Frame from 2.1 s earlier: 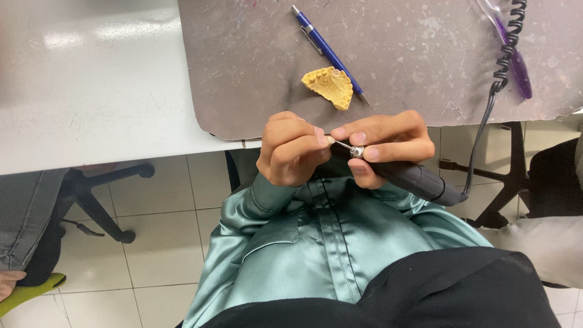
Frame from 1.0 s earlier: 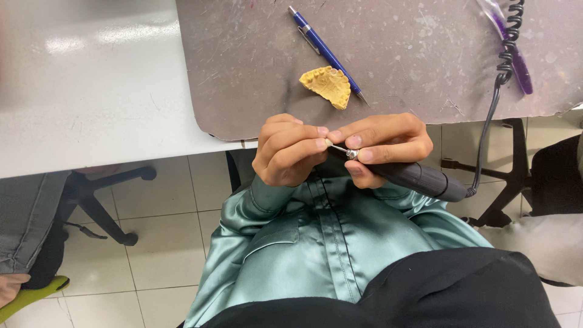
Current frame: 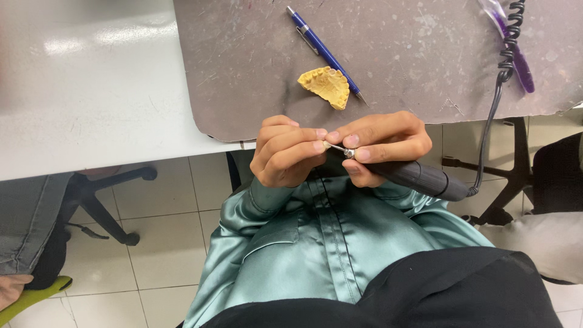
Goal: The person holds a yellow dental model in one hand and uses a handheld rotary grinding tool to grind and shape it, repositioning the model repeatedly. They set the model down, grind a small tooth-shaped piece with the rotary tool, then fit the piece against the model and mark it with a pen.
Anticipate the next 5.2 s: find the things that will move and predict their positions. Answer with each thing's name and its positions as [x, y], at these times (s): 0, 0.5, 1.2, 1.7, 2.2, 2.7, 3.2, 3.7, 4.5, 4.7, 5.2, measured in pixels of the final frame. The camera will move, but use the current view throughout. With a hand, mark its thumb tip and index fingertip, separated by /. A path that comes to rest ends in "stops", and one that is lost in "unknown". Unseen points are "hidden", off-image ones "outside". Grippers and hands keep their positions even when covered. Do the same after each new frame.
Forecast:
left hand: [331, 147]/[317, 142] [333, 144]/[316, 142] [336, 149]/[317, 144] [335, 150]/[319, 144] [333, 146]/[321, 144] [331, 146]/[321, 145] [330, 143]/[321, 146] [333, 150]/[320, 146] [329, 141]/[326, 150] [330, 141]/[326, 150] [332, 146]/[322, 147]

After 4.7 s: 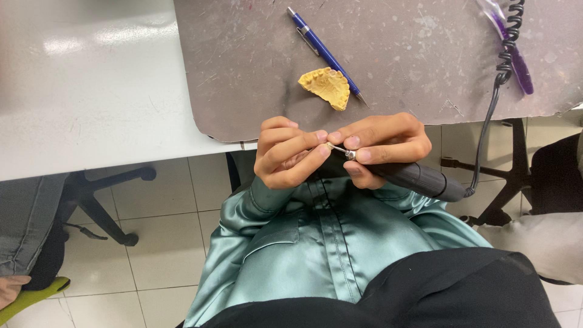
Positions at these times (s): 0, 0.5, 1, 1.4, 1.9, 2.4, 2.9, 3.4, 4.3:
left hand: [329, 141]/[326, 150] [332, 147]/[321, 147] [334, 148]/[323, 149] [333, 149]/[317, 148] [331, 137]/[320, 140] [334, 147]/[317, 140] [318, 149]/[304, 138] [322, 148]/[307, 136] [324, 150]/[309, 138]
right hand: [350, 160]/[368, 151] [347, 162]/[366, 152] [344, 151]/[360, 145] [330, 150]/[333, 152] [351, 166]/[354, 159] [349, 165]/[369, 153] [341, 172]/[374, 154] [338, 165]/[372, 151] [335, 164]/[368, 152]

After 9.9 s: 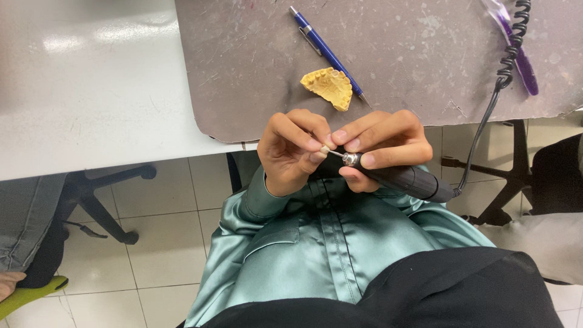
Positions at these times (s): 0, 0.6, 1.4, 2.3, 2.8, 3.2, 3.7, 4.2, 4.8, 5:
small ivory tooth-shaped piece: [324, 149] [326, 150] [327, 148] [327, 142] [324, 134] [325, 140] [326, 141] [324, 140] [325, 139] [323, 133]
left hand: [322, 155]/[310, 142] [324, 156]/[310, 142] [328, 152]/[313, 143] [328, 146]/[312, 138] [322, 138]/[310, 129] [320, 142]/[309, 132] [321, 144]/[311, 134] [320, 143]/[312, 134] [320, 143]/[315, 133] [319, 136]/[312, 127]
right hand: [341, 170]/[371, 154] [343, 171]/[373, 154] [340, 167]/[369, 154] [350, 160]/[379, 143] [348, 165]/[376, 146] [341, 159]/[374, 144] [338, 160]/[372, 146] [340, 160]/[373, 144] [344, 157]/[374, 141] [346, 161]/[376, 145]

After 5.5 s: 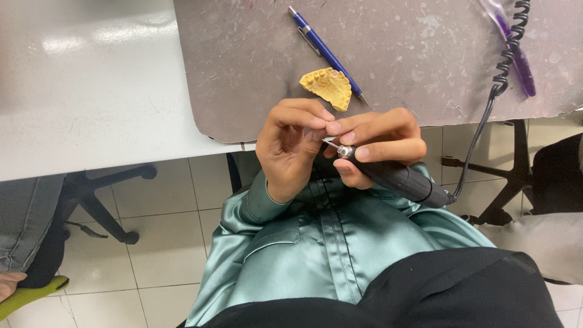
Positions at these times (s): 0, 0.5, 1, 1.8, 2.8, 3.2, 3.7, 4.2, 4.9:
left hand: [321, 128]/[316, 121] [326, 137]/[315, 124] [329, 150]/[313, 139] [331, 149]/[313, 140] [330, 151]/[313, 144] stops

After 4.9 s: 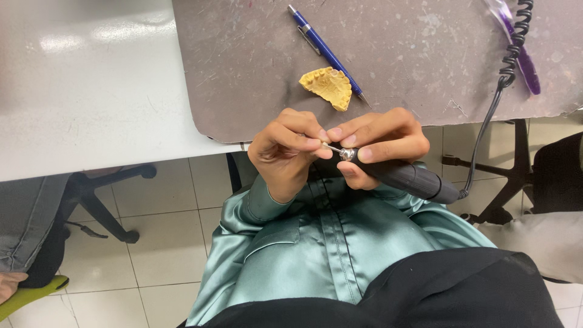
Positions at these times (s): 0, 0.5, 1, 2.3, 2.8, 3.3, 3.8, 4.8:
black corded rotary grinding tool: [404, 177] [405, 175] [404, 176] [404, 175] [411, 166] [406, 175] [459, 148] [394, 26]
left hand: [329, 152]/[311, 144] [330, 152]/[313, 144] [330, 153]/[311, 145] [329, 149]/[310, 143] [325, 151]/[305, 142] [320, 145]/[304, 137] [322, 146]/[299, 135] [329, 150]/[296, 149]
right hand: [340, 163]/[370, 148] [342, 162]/[370, 145] [341, 166]/[367, 148] [342, 163]/[372, 145] [357, 161]/[384, 137] [377, 189]/[355, 156] [402, 145]/[394, 143] [385, 62]/[408, 1]

